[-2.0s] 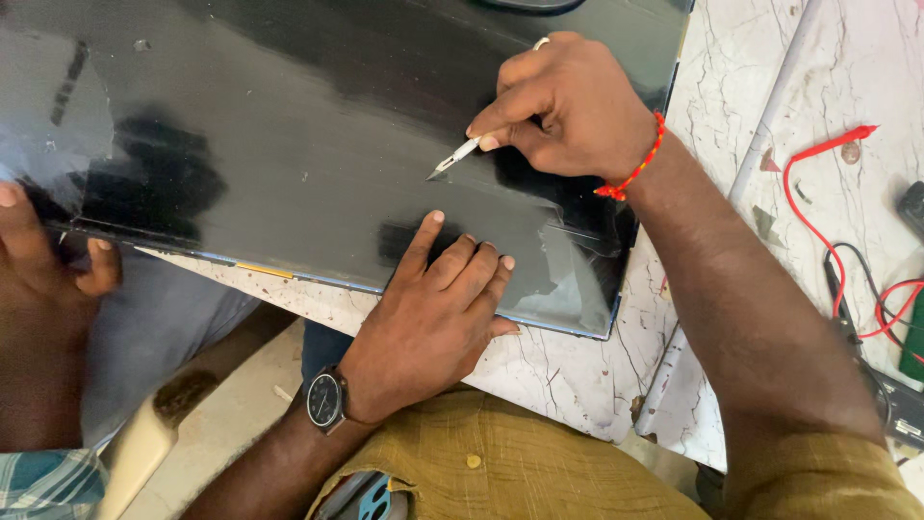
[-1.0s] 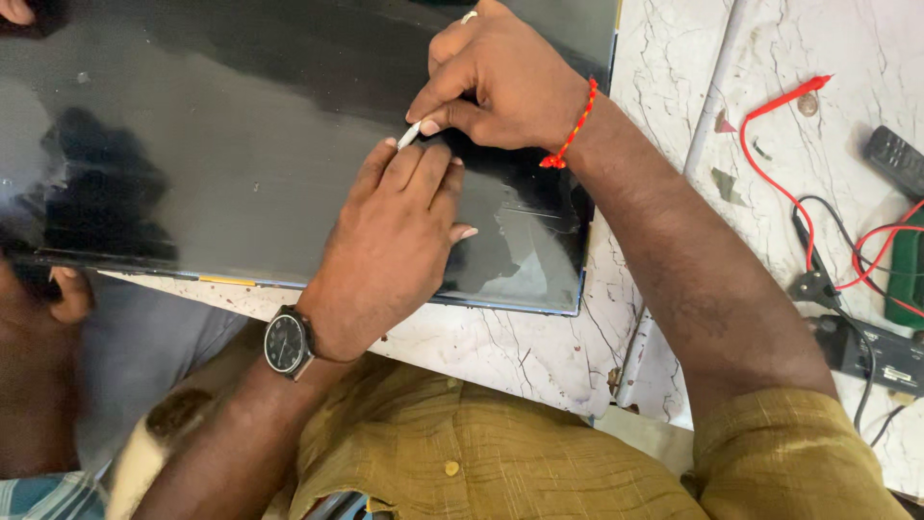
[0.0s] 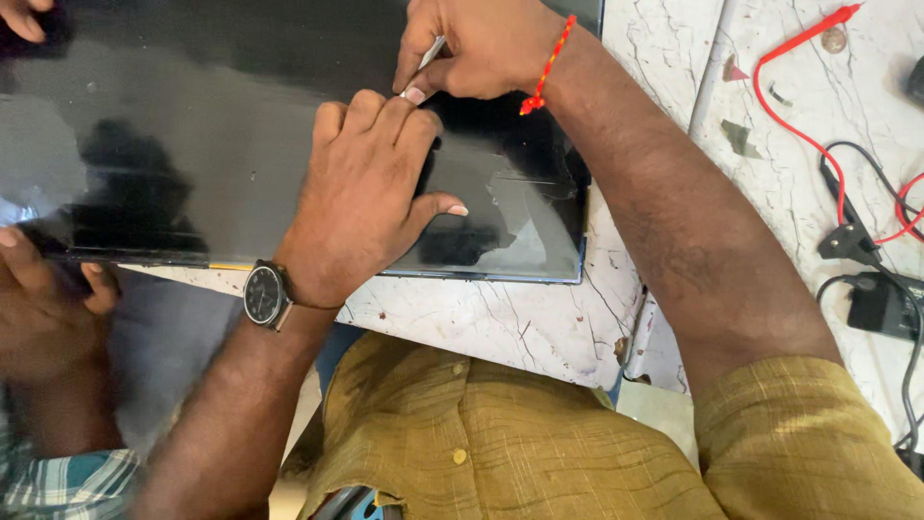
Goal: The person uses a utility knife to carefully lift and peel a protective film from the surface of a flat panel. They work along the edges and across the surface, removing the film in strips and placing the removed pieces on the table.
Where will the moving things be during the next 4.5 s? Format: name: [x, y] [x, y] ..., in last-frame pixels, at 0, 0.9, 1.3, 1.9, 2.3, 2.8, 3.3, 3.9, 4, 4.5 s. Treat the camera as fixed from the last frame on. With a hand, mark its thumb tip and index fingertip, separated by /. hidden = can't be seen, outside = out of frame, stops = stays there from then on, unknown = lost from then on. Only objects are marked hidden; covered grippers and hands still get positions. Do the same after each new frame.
silver scalpel-style utility knife: [429, 56] [480, 90] [539, 125] [537, 137] [536, 138] [543, 141] [558, 142] [550, 169] stops
left hand: [463, 210]/[433, 137] [430, 206]/[393, 127] [431, 204]/[397, 128] [432, 206]/[401, 140] [482, 194]/[482, 131] [496, 165]/[479, 160] [490, 151]/[481, 156] stops
right hand: [413, 104]/[402, 86] [500, 90]/[496, 71] [556, 128]/[556, 108] [557, 138]/[554, 124] [554, 140]/[548, 125] [563, 142]/[556, 127] [578, 146]/[573, 129] [574, 178]/[557, 163] stops

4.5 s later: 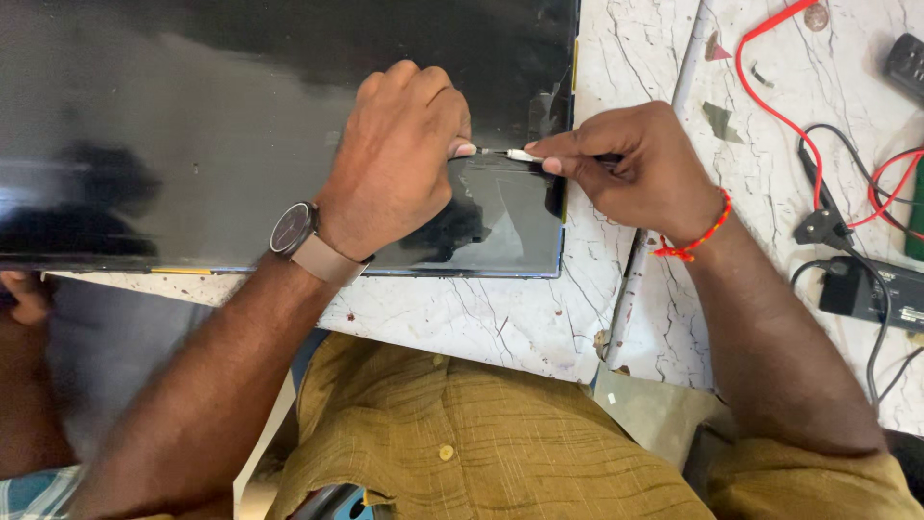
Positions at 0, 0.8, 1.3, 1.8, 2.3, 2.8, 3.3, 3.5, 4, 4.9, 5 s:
silver scalpel-style utility knife: [527, 156] [530, 151] [531, 154] [526, 193] [527, 194] [528, 189] [537, 186] [539, 180] stops
dark translucent film strip: hidden hidden hidden hidden hidden hidden [458, 178] [450, 176] [400, 177] [232, 122] [95, 92]
left hand: [467, 136]/[456, 146] [464, 132]/[454, 147] [463, 131]/[453, 147] [484, 149]/[480, 123] [480, 157]/[461, 157] [467, 161]/[454, 158] [459, 159]/[439, 153] [448, 161]/[430, 153] [412, 157]/[400, 153] [226, 96]/[227, 105] [96, 70]/[102, 75]
right hand: [556, 166]/[534, 151] [572, 155]/[539, 148] [569, 160]/[538, 153] [555, 195]/[531, 187] [556, 197]/[534, 186] [552, 191]/[532, 182] [546, 203]/[529, 177] [540, 223]/[523, 160] [536, 222]/[516, 147] stops

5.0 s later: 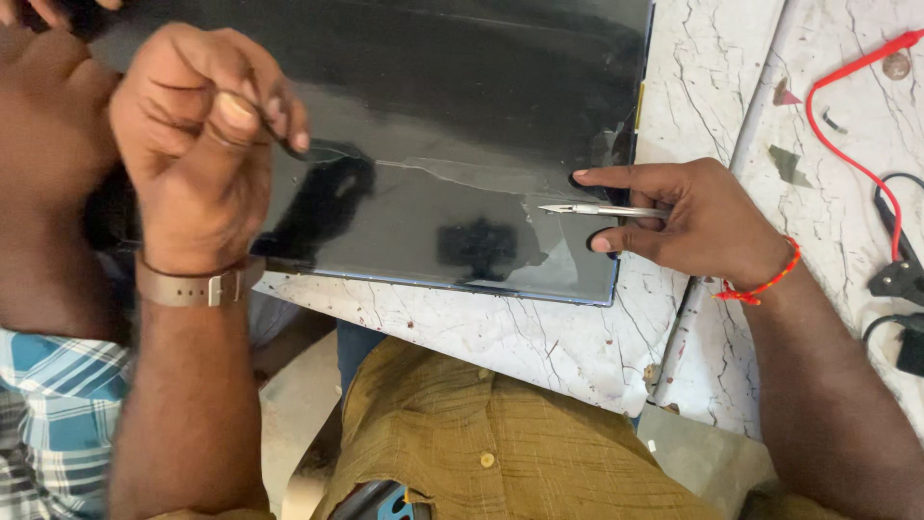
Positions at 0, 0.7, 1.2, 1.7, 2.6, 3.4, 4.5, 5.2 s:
silver scalpel-style utility knife: [603, 209] [604, 205] [604, 203] [604, 201] [622, 182] [606, 183] [592, 196] [599, 178]
dark translucent film strip: [270, 127] outside [129, 124] [189, 29] [295, 49] stops
left hand: [252, 105]/[250, 108] outside [32, 81]/[22, 83] [184, 48]/outside [223, 33]/[165, 8] [505, 283]/[475, 184] [517, 294]/[486, 198] [519, 310]/[486, 225]
right hand: [598, 253]/[579, 179] [601, 243]/[586, 178] [600, 238]/[586, 176] [607, 234]/[586, 177] [628, 205]/[606, 166] [621, 205]/[602, 177] [619, 219]/[597, 187] [637, 184]/[608, 164]

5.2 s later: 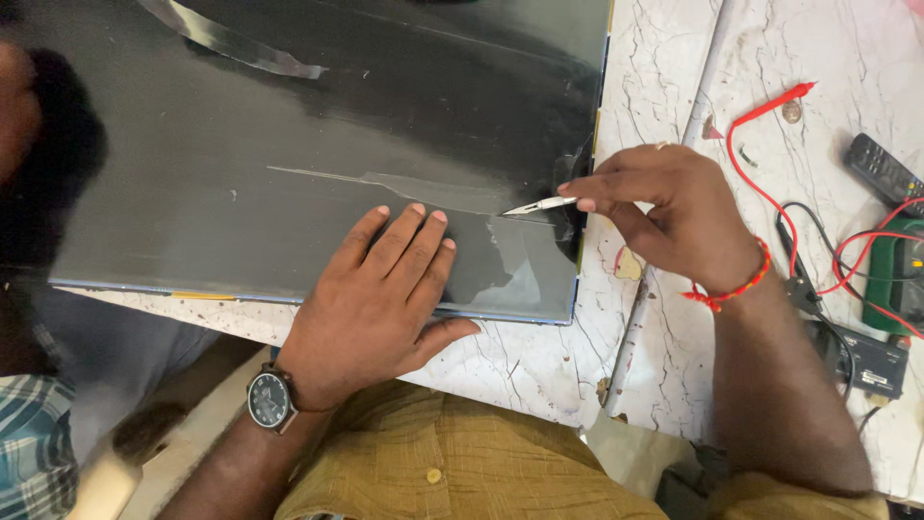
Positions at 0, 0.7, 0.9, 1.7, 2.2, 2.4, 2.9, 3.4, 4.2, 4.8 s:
silver scalpel-style utility knife: [557, 201] [530, 176] [528, 175] [520, 181] [517, 187] [517, 190] [518, 199] [520, 208] [526, 220] [524, 224]
left hand: [480, 332]/[445, 244] [477, 339]/[432, 259] [475, 335]/[433, 254] [472, 331]/[433, 258] [471, 331]/[433, 259] [473, 332]/[433, 258] [472, 331]/[434, 246] [471, 330]/[433, 245] [472, 334]/[435, 246] [476, 337]/[448, 207]
right hand: [592, 208]/[567, 189] [573, 168]/[537, 169] [585, 167]/[539, 172] [562, 164]/[524, 178] [560, 173]/[520, 185] [565, 180]/[523, 190] [571, 192]/[526, 198] [570, 203]/[526, 201] [567, 225]/[534, 216] [560, 229]/[532, 220]

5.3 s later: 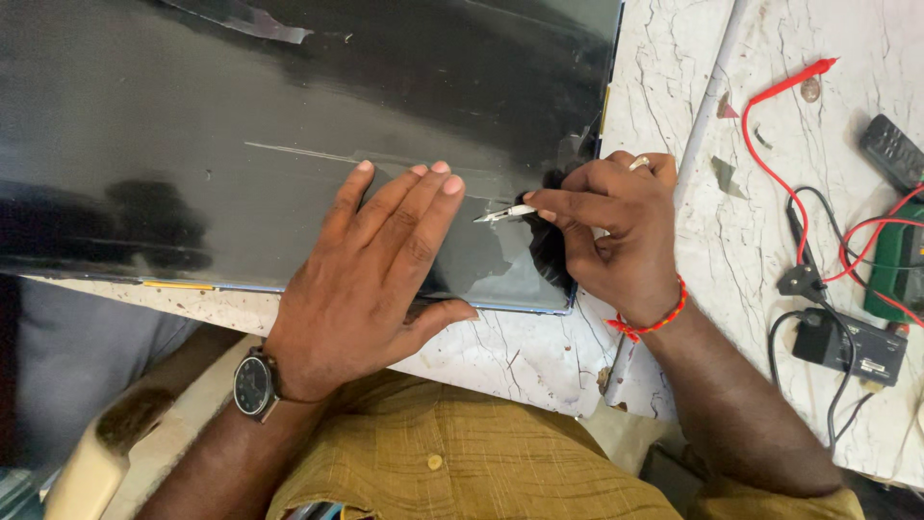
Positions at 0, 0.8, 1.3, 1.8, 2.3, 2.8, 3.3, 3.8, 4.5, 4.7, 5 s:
silver scalpel-style utility knife: [524, 209] [520, 215] [516, 219] [514, 225] [511, 232] [511, 239] [501, 254] [490, 255] [481, 260] stops
left hand: [477, 327]/[450, 185] [477, 327]/[446, 186] [477, 322]/[440, 187] [475, 324]/[441, 189] [476, 322]/[438, 188] [475, 331]/[422, 177] [388, 312]/[295, 176] [387, 319]/[293, 175] stops
right hand: [555, 213]/[530, 203] [551, 220]/[526, 211] [565, 238]/[526, 215] [554, 237]/[523, 219] [547, 249]/[517, 229] [544, 258]/[518, 232] [528, 280]/[507, 249] [515, 278]/[498, 248] [495, 291]/[488, 255] [502, 303]/[490, 260] [501, 296]/[488, 260]

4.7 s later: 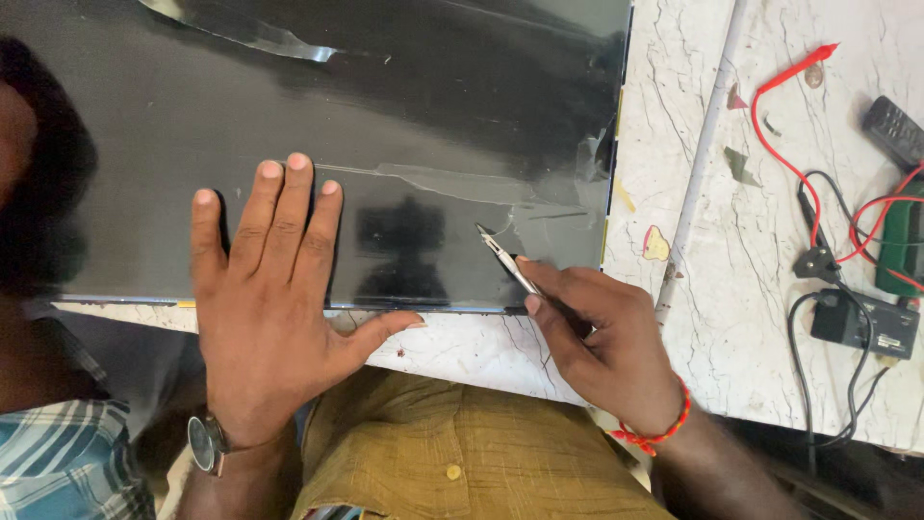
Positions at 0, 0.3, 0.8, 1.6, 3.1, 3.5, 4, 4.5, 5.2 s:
silver scalpel-style utility knife: [511, 266] [509, 263] [504, 264] [495, 259] [485, 248] [483, 246] [479, 238] [417, 229] [613, 197]
left hand: [420, 324]/[323, 191] [419, 324]/[325, 192] [422, 322]/[330, 195] [424, 322]/[333, 197] [425, 320]/[333, 193] [428, 320]/[334, 192] [426, 319]/[334, 192] [421, 318]/[328, 192] [461, 263]/[461, 194]
right hand: [533, 303]/[519, 262] [531, 296]/[516, 261] [517, 295]/[508, 263] [509, 292]/[501, 259] [498, 281]/[489, 246] [493, 277]/[485, 244] [488, 271]/[483, 239] [438, 264]/[427, 227] [617, 233]/[616, 200]

